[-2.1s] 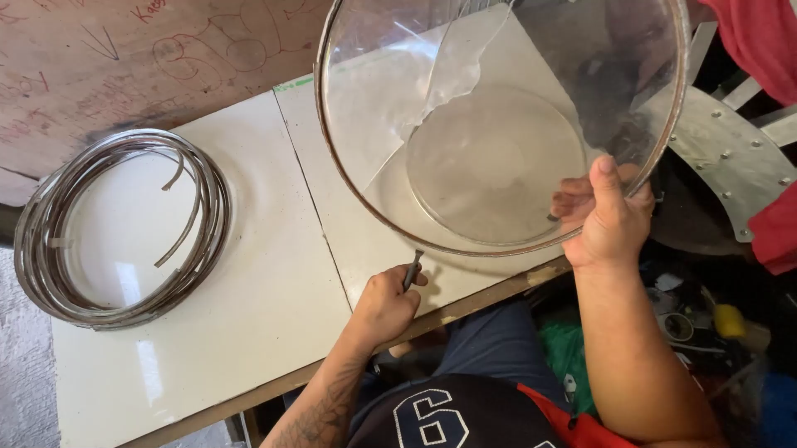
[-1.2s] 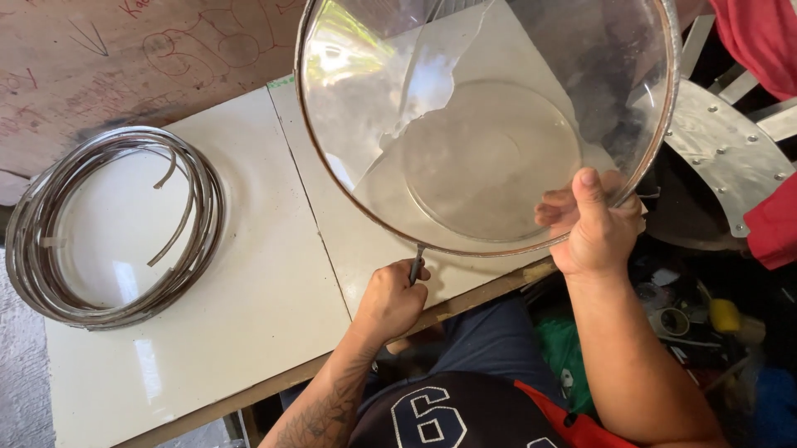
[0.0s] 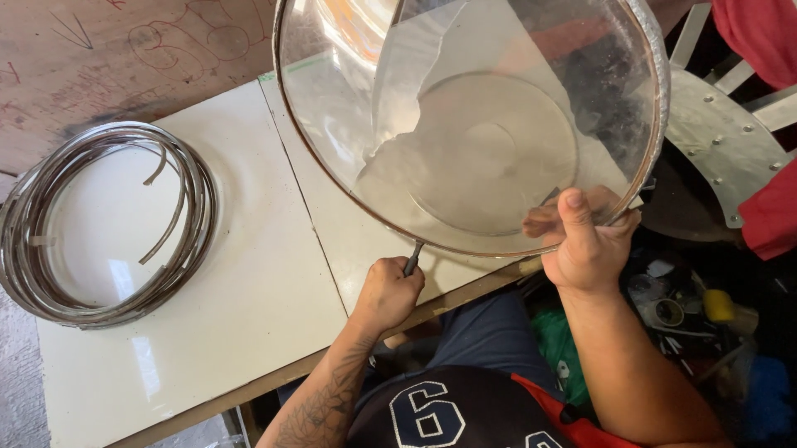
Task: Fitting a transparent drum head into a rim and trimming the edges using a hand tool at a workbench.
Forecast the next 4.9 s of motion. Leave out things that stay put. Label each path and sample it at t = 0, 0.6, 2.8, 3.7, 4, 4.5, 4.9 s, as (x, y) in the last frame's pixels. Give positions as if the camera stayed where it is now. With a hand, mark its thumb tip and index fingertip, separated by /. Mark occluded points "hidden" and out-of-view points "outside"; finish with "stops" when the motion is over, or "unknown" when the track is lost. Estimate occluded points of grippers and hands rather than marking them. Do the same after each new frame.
transparent drum head with metal rim: (470, 77) (486, 76) (534, 75) (576, 61) (590, 62) (580, 78) (546, 95)
dark metal pincers: (412, 259) (411, 259) hidden (401, 284) (448, 261) (445, 260) (434, 270)
right hand: (568, 194)/(578, 230) (588, 160)/(587, 201) (638, 122)/(631, 127) (666, 141)/(642, 154) (684, 157)/(654, 172) (677, 180)/(647, 199) (640, 211)/(619, 233)

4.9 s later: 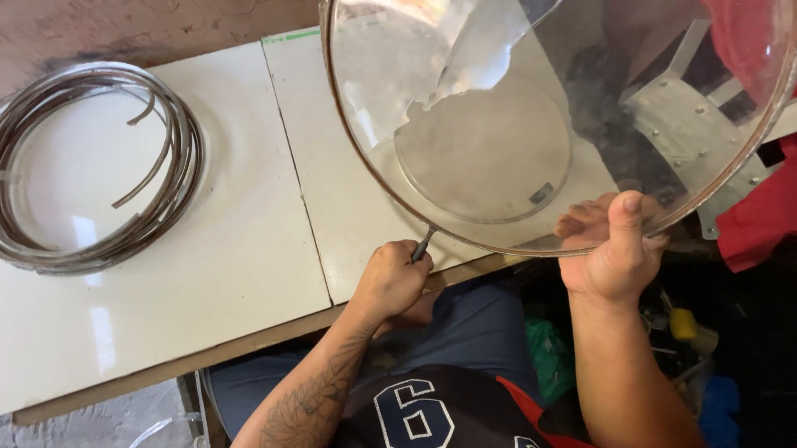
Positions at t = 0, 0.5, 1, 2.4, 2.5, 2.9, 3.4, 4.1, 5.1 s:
transparent drum head with metal rim: (554, 72) (534, 76) (542, 77) (534, 80) (539, 78) (551, 81) (552, 82) (549, 82) (527, 84)
dark metal pincers: (422, 245) (409, 259) (413, 260) (419, 256) (419, 255) (416, 256) (415, 252) (413, 253) (406, 253)
left hand: (424, 261)/(414, 278) (401, 285)/(408, 293) (404, 284)/(426, 274) (413, 273)/(412, 286) (413, 275)/(416, 288) (408, 277)/(427, 274) (412, 270)/(422, 274) (405, 271)/(402, 282) (399, 275)/(415, 270)
right hand: (633, 193)/(609, 218) (618, 177)/(591, 197) (624, 176)/(601, 183) (607, 189)/(573, 219) (610, 180)/(577, 203) (623, 182)/(589, 205) (617, 191)/(590, 213) (618, 186)/(590, 200) (605, 169)/(595, 182)

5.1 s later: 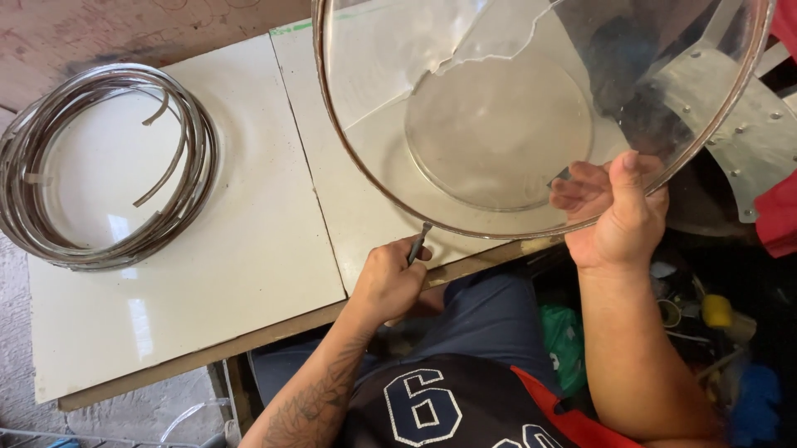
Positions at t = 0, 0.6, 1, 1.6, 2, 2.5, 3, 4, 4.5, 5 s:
transparent drum head with metal rim: (540, 62) (529, 64) (480, 76) (526, 65) (524, 65) (537, 69) (524, 70) (540, 66) stops
left hand: (410, 266)/(428, 261) (417, 267)/(415, 278) (419, 264)/(419, 273) (413, 268)/(406, 279) (415, 266)/(405, 280) (404, 270)/(416, 272) (415, 258)/(399, 273) (409, 266)/(422, 264) (420, 273)/(436, 275) (420, 275)/(425, 284)
right hand: (626, 151)/(616, 164) (605, 173)/(599, 188) (570, 204)/(573, 220) (605, 175)/(601, 185) (608, 156)/(601, 171) (616, 163)/(605, 179) (606, 176)/(601, 195) (619, 169)/(612, 181) (618, 175)/(611, 185) (614, 177)/(605, 189)

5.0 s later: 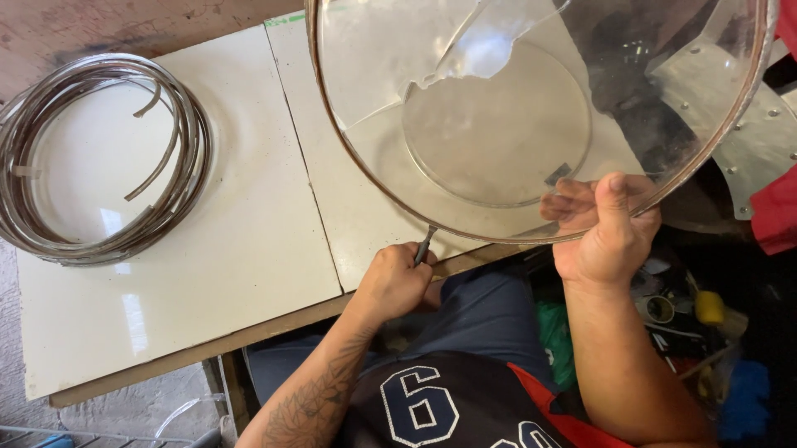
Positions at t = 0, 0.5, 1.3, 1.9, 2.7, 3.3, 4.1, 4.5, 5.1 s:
transparent drum head with metal rim: (540, 60) (546, 61) (540, 60) (543, 59) (551, 63) (542, 64) (539, 64) (556, 65) (553, 67)
left hand: (417, 272)/(422, 280) (418, 270)/(430, 275) (428, 252)/(414, 271) (415, 254)/(412, 266) (422, 260)/(425, 268) (427, 260)/(429, 270) (417, 258)/(418, 271) (420, 267)/(430, 264) (431, 275)/(437, 279)
right hand: (613, 174)/(604, 186) (619, 165)/(602, 181) (605, 176)/(599, 188) (614, 180)/(598, 191) (631, 159)/(606, 181) (614, 173)/(595, 192) (621, 161)/(595, 184) (633, 164)/(606, 188) (625, 177)/(603, 195)

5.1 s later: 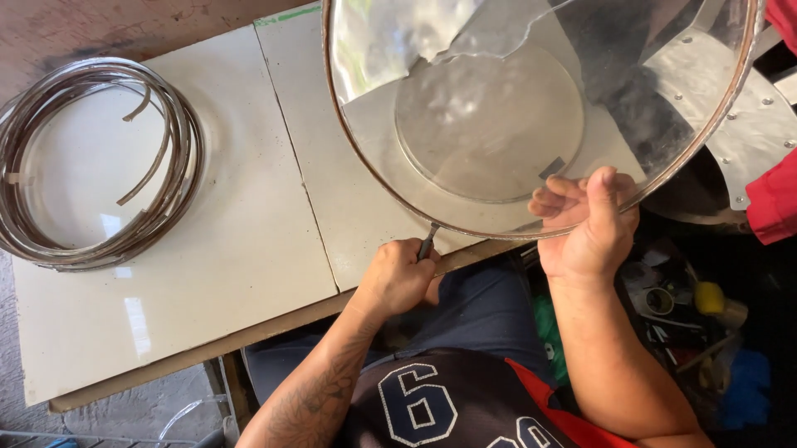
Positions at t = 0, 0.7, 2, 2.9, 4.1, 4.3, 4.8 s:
transparent drum head with metal rim: (540, 60) (523, 61) (536, 61) (539, 61) stops
left hand: (425, 272)/(431, 276) (414, 261)/(418, 273) (408, 279)/(427, 264) (418, 260)/(419, 271) (412, 266)/(430, 250) (413, 271)/(432, 253) (417, 275)/(434, 269)
right hand: (615, 169)/(594, 188) (591, 190)/(572, 205) (623, 145)/(598, 162) (610, 170)/(591, 187) (628, 157)/(602, 172) (628, 156)/(603, 174) (619, 160)/(597, 174)

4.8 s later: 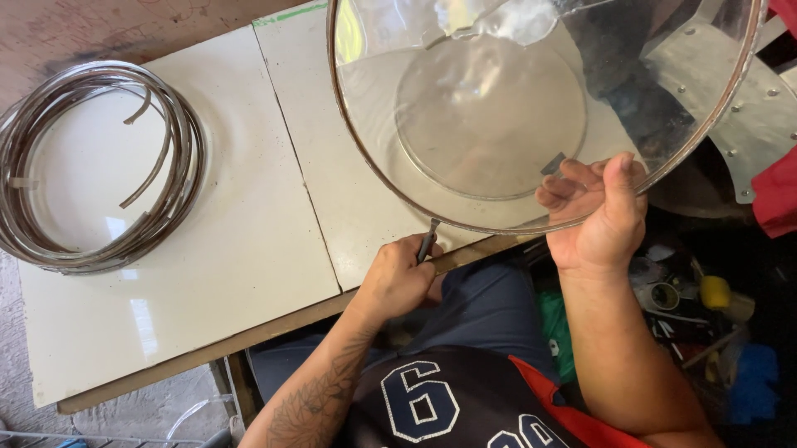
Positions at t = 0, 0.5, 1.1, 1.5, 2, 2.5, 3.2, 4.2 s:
transparent drum head with metal rim: (545, 55) (527, 57) (533, 55) (550, 58) (552, 57) (537, 58) (533, 56) (470, 134)
dark metal pincers: (426, 243) (426, 239) (422, 238) (427, 245) (432, 241) (429, 241) (422, 240) (353, 219)
left hand: (419, 273)/(436, 267) (423, 259)/(428, 269) (420, 256)/(421, 270) (428, 277)/(438, 269) (436, 276)/(447, 271) (433, 269)/(439, 276) (422, 258)/(422, 268) (357, 228)/(355, 222)
right hand: (621, 155)/(600, 170) (609, 179)/(581, 193) (620, 157)/(589, 173) (635, 157)/(603, 179) (629, 160)/(599, 181) (612, 180)/(581, 195) (614, 155)/(584, 175) (534, 168)/(527, 168)

